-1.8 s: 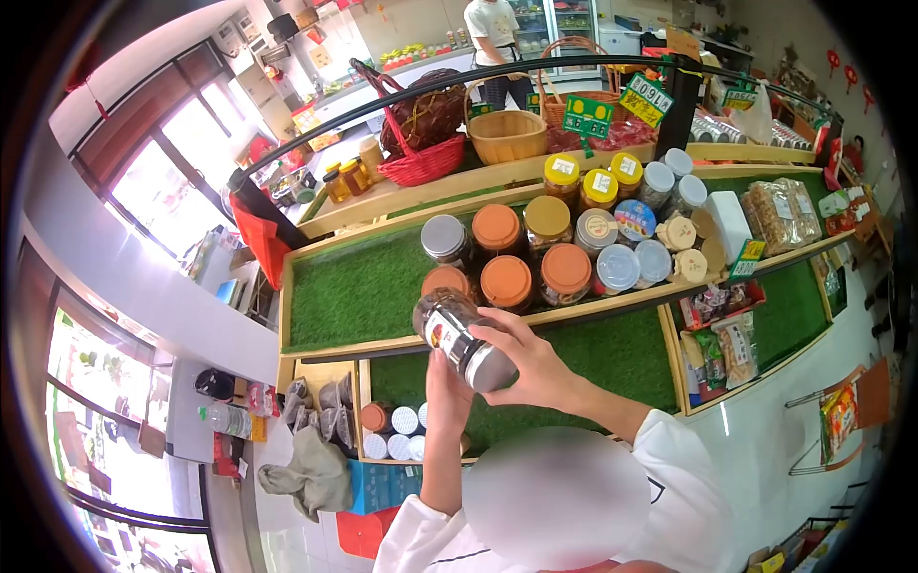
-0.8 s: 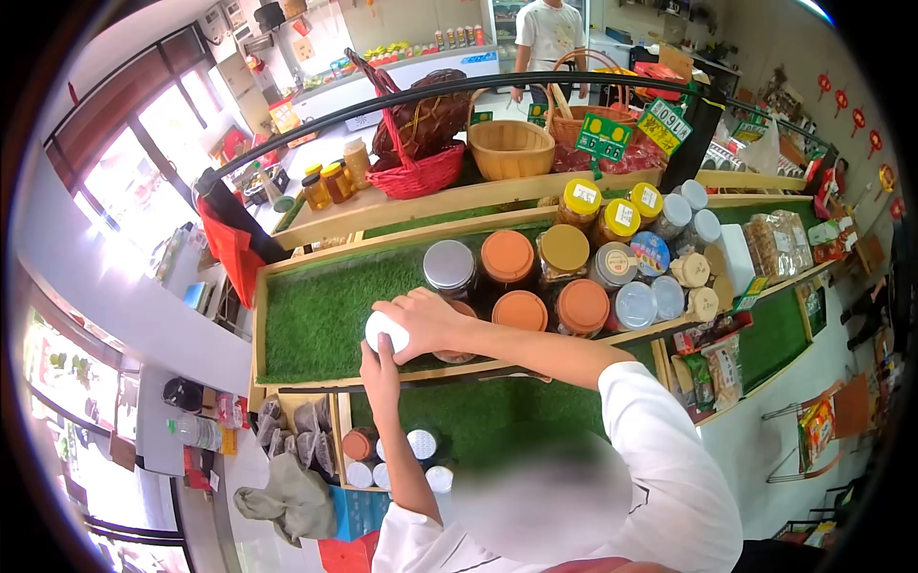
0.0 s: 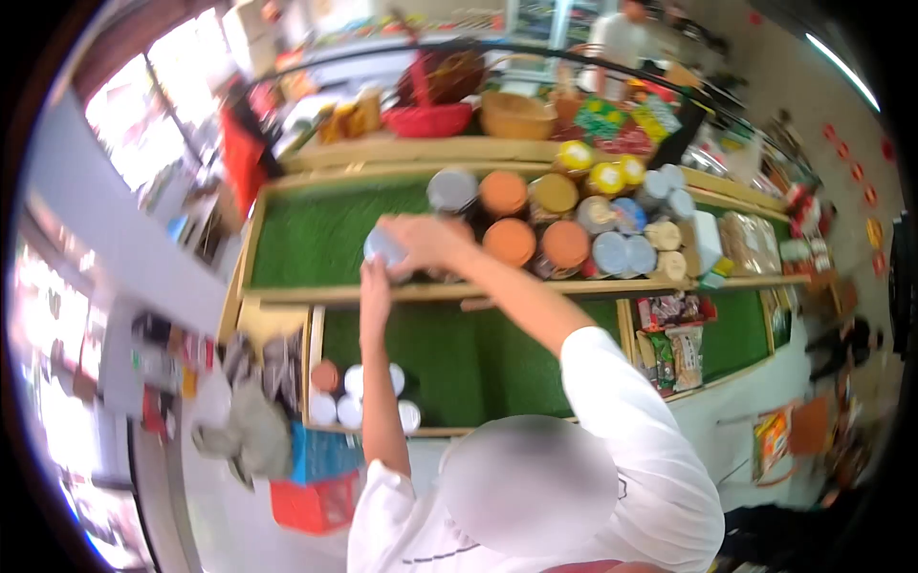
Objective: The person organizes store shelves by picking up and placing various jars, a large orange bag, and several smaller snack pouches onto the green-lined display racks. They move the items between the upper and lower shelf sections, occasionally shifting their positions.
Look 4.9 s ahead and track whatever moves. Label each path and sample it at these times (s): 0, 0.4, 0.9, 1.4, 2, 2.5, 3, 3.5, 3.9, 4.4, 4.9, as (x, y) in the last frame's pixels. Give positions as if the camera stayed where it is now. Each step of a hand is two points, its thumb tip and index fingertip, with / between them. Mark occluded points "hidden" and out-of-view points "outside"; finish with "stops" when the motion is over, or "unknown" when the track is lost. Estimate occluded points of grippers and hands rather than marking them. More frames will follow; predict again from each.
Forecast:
clear jar with yellow label: (409, 415) (409, 415) (409, 415) (406, 416) (409, 422) (420, 424) (460, 414) (515, 414) (537, 406) (586, 375) (582, 352)
left hand: (380, 256)/(381, 253) (420, 405)/(417, 401) (412, 430)/(406, 429) (397, 417)/(400, 419) (394, 407)/(406, 407) (411, 415)/(419, 412) (455, 412)/(464, 416) (524, 406)/(532, 410) (544, 391)/(554, 399) (598, 363)/(589, 368) (588, 357)/(566, 318)
right hand: (392, 272)/(389, 225) (378, 271)/(369, 226) (380, 265)/(375, 224) (401, 393)/(395, 377) (412, 409)/(414, 407) (423, 408)/(424, 415) (470, 414)/(481, 407) (533, 426)/(544, 406) (562, 421)/(574, 393) (610, 395)/(628, 368) (603, 375)/(626, 333)

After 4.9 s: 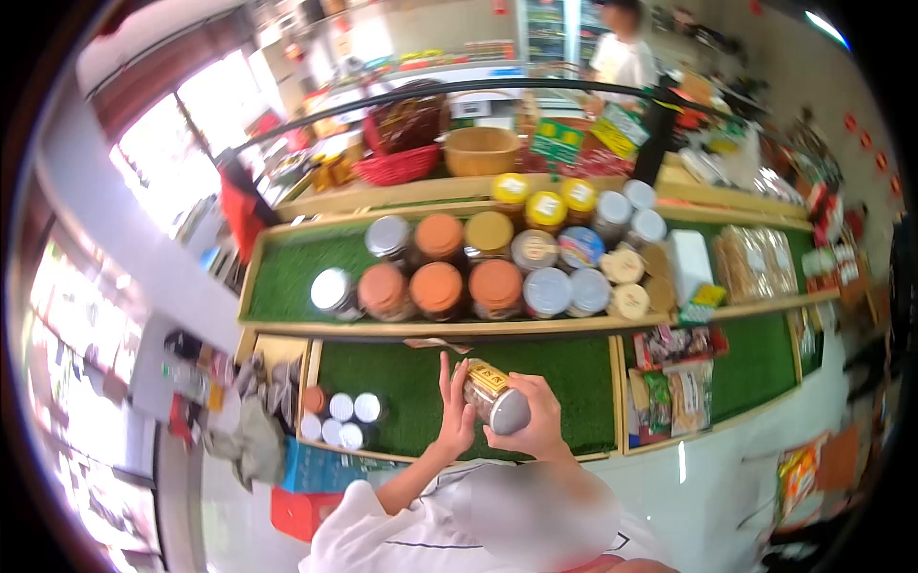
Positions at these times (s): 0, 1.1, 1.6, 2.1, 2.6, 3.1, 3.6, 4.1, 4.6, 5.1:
clear jar with yellow label: (493, 397) (351, 257) stops
clear jar with green label: (351, 435) (351, 435) (351, 435) (351, 435) (351, 435) (356, 444) (460, 484) (524, 478) (523, 433) (414, 389)
left hand: (473, 405)/(462, 362) (335, 262)/(327, 251) (323, 259)/(317, 250) (376, 431)/(371, 426) (368, 476)/(382, 472) (345, 459)/(359, 449) (450, 470)/(466, 470) (528, 464)/(518, 458) (525, 452)/(491, 412) (428, 436)/(383, 391)
right hand: (492, 425)/(513, 384) (335, 273)/(324, 236) (339, 269)/(331, 230) (330, 277)/(337, 252) (309, 422)/(296, 407) (349, 457)/(333, 437) (453, 501)/(445, 473) (520, 502)/(538, 472) (510, 476)/(545, 447) (411, 437)/(417, 407)

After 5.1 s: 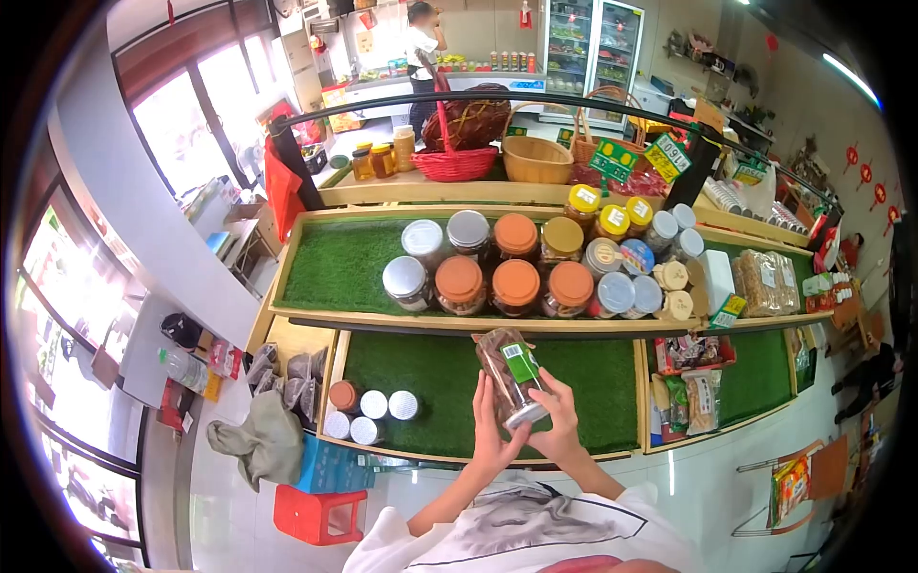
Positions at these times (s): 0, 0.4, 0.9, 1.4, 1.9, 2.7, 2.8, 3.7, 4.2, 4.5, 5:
clear jar with green label: (511, 378) (529, 312) (542, 195) (535, 184) (538, 189) (483, 177) (460, 185) (437, 209) stops
left hand: (530, 422)/(488, 379) (532, 365)/(498, 306) (545, 217)/(521, 179) (530, 175)/(527, 192) (533, 182)/(523, 196) (444, 246)/(435, 230) (420, 251)/(408, 237) (422, 259)/(402, 240) (426, 326)/(401, 308) (447, 495)/(437, 488) (413, 465)/(412, 468)
right hand: (513, 424)/(534, 391) (523, 363)/(541, 330) (541, 223)/(550, 178) (537, 195)/(540, 166) (536, 195)/(541, 168) (475, 188)/(477, 152) (450, 196)/(452, 162) (432, 230)/(434, 203) (517, 394)/(498, 377) (509, 472)/(505, 462) (464, 445)/(470, 436)

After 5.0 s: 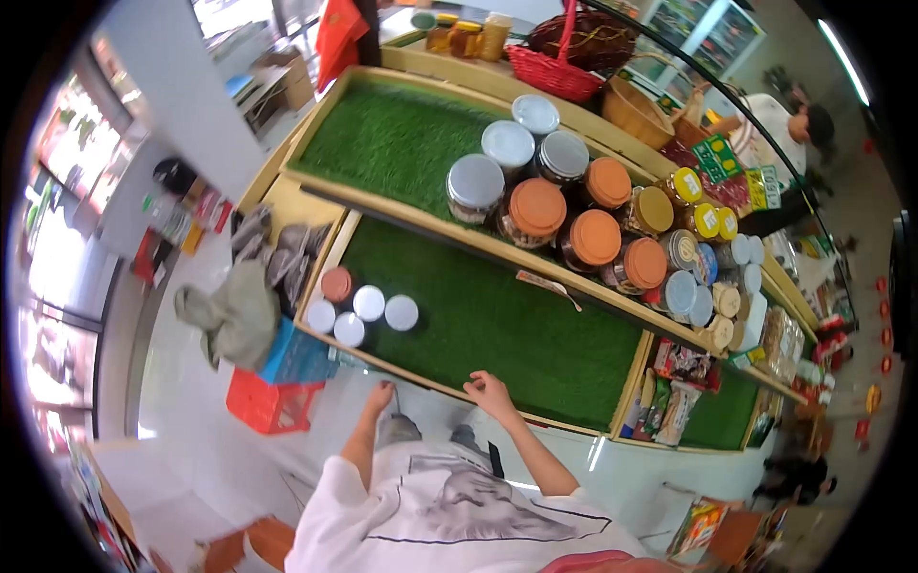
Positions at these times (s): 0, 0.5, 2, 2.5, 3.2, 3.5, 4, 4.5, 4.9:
clear jar with patterned silver lid: (402, 312) (399, 311) (406, 163) (432, 173) stops
clear jar with patterned silver lid: (369, 302) (369, 302) (369, 302) (369, 302) (369, 302) (367, 302) (370, 318) (348, 162) (443, 119)
left hand: (393, 382)/(389, 382) (382, 322)/(398, 323) (390, 182)/(392, 149) (400, 175)/(406, 158) (346, 359)/(350, 354) (348, 342)/(359, 345) (352, 312)/(371, 317) (307, 181)/(309, 153) (420, 120)/(421, 110)
right hand: (464, 386)/(472, 375) (380, 320)/(401, 291) (383, 191)/(394, 143) (394, 186)/(407, 157) (357, 291)/(361, 273) (351, 313)/(362, 285) (350, 325)/(372, 295) (319, 203)/(326, 146) (420, 126)/(437, 85)

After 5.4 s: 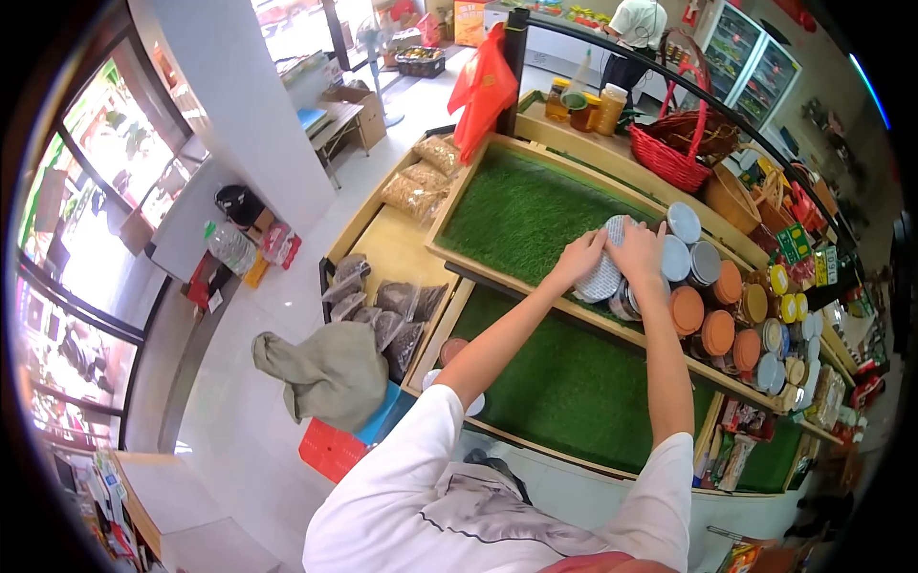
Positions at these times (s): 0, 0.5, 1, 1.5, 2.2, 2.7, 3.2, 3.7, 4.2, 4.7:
clear jar with patterned silver lid: (475, 404) (475, 404) (464, 397) (470, 411) (548, 259) stops
clear jar with patterned silver lid: (432, 380) (432, 380) (432, 380) (432, 380) (432, 380) (432, 380) (432, 380) (432, 380) (438, 386) (448, 392)
left hand: (603, 233)/(598, 232) (485, 388)/(487, 380) (441, 403)/(452, 409) (460, 409)/(471, 415) (544, 301)/(525, 256) (533, 267)/(526, 239) (527, 280)/(517, 253) (426, 402)/(417, 386) (426, 398)/(424, 384) (441, 409)/(432, 384)
right hand: (605, 237)/(631, 216) (531, 318)/(529, 304) (449, 407)/(469, 379) (458, 425)/(481, 395) (542, 312)/(577, 258) (534, 282)/(558, 228) (531, 274)/(561, 220) (469, 385)/(478, 370) (427, 383)/(457, 385) (437, 384)/(470, 388)

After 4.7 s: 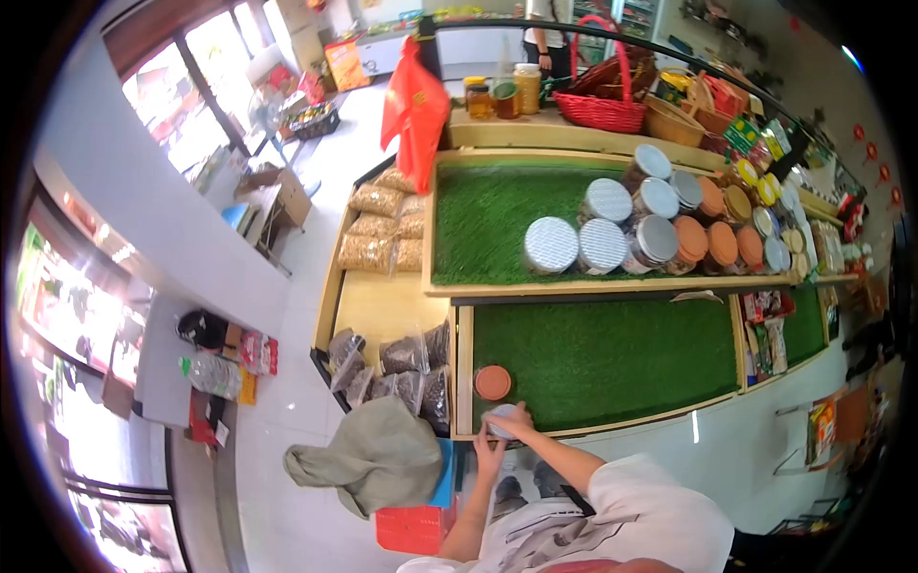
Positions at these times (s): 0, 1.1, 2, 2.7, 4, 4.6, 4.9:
clear jar with patterned silver lid: (502, 421) (553, 188) (563, 199) (563, 199) (563, 199) (563, 199) hidden
jar with orange lid: (492, 382) (492, 382) (492, 382) (493, 387) (483, 236) (546, 263) hidden
left hand: (504, 440)/(483, 422) (567, 210)/(533, 184) (465, 405)/(468, 403) (488, 405)/(472, 398) (477, 240)/(458, 225) (659, 507)/(664, 494) (657, 468)/(649, 462)
right hand: (489, 419)/(520, 407) (553, 214)/(578, 158) (524, 356)/(518, 339) (504, 412)/(493, 376) (561, 376)/(569, 346) (619, 569)/outside outside

